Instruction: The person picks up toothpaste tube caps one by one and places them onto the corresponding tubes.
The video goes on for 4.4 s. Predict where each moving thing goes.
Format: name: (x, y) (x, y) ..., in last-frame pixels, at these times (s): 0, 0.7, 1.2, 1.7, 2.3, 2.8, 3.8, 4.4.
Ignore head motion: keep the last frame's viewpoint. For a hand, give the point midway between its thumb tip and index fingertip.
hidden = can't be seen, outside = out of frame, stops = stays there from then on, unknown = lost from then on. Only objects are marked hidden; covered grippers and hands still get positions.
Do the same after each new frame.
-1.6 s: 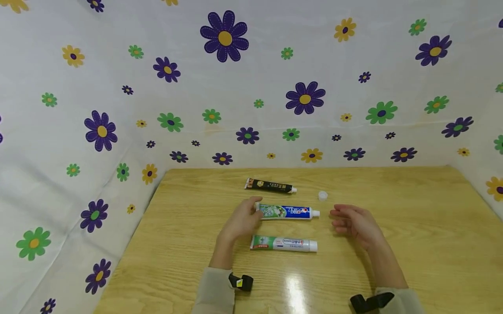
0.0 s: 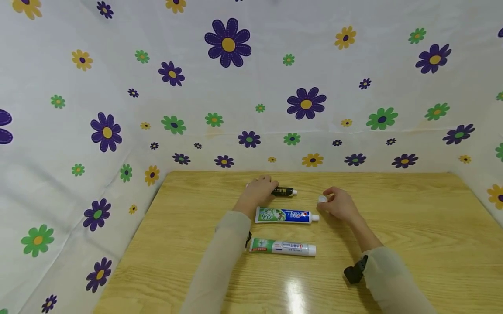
black toothpaste tube: (272, 190) (276, 187) (278, 182) (265, 183) (257, 209) (265, 216) (270, 220) (271, 222)
white toothpaste cap: (322, 200) (322, 200) (323, 197) (320, 195) (325, 197) (319, 203) (313, 211) (311, 216)
left hand: (268, 189) (270, 186) (272, 180) (261, 183) (256, 205) (264, 210) (270, 216) (271, 218)
right hand: (309, 197) (307, 198) (308, 194) (306, 191) (308, 192) (303, 198) (301, 208) (295, 213)

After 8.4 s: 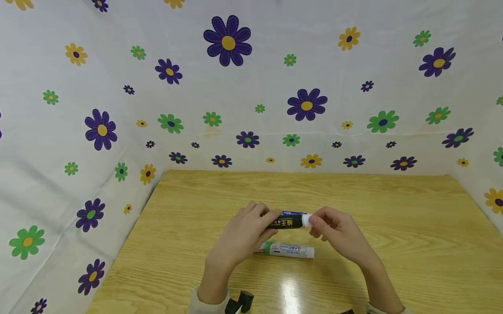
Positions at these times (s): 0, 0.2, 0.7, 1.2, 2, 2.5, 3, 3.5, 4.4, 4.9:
right hand: (298, 217) (299, 219) (300, 219) (301, 215) (296, 217) (295, 220) (294, 220) (293, 218) (301, 207) (297, 216)

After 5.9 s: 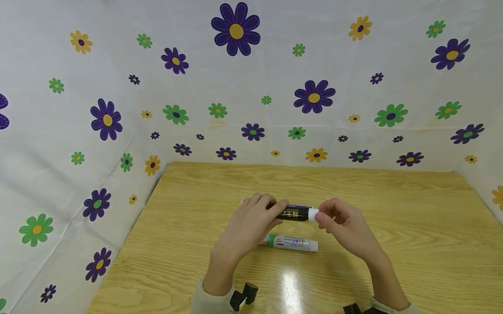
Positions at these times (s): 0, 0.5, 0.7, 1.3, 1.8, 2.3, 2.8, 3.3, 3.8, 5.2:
black toothpaste tube: (277, 212) (277, 212) (277, 212) (281, 216) (278, 217) (277, 219) (273, 210) (274, 209) (287, 209) (297, 205)
white toothpaste cap: (314, 214) (313, 213) (314, 211) (317, 212) (314, 219) (311, 225) (307, 218) (310, 212) (324, 207) (337, 202)
left hand: (276, 210) (276, 210) (276, 210) (278, 213) (276, 216) (275, 218) (271, 211) (273, 208) (272, 206) (263, 205)
right hand: (305, 211) (303, 207) (303, 205) (303, 210) (300, 220) (297, 224) (293, 215) (295, 207) (308, 200) (321, 195)

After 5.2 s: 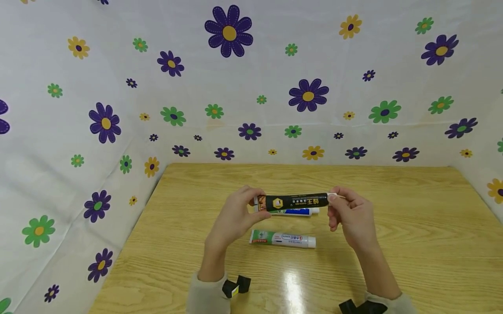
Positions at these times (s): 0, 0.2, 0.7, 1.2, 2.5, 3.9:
black toothpaste tube: (293, 202) (293, 202) (290, 196) (288, 185) stops
white toothpaste cap: (332, 198) (331, 198) (326, 196) (322, 185) (315, 187) (313, 189)
left hand: (260, 203) (259, 202) (257, 195) (258, 182) (264, 184) (259, 181)
right hand: (317, 192) (315, 192) (310, 190) (308, 179) (304, 182) (305, 185)

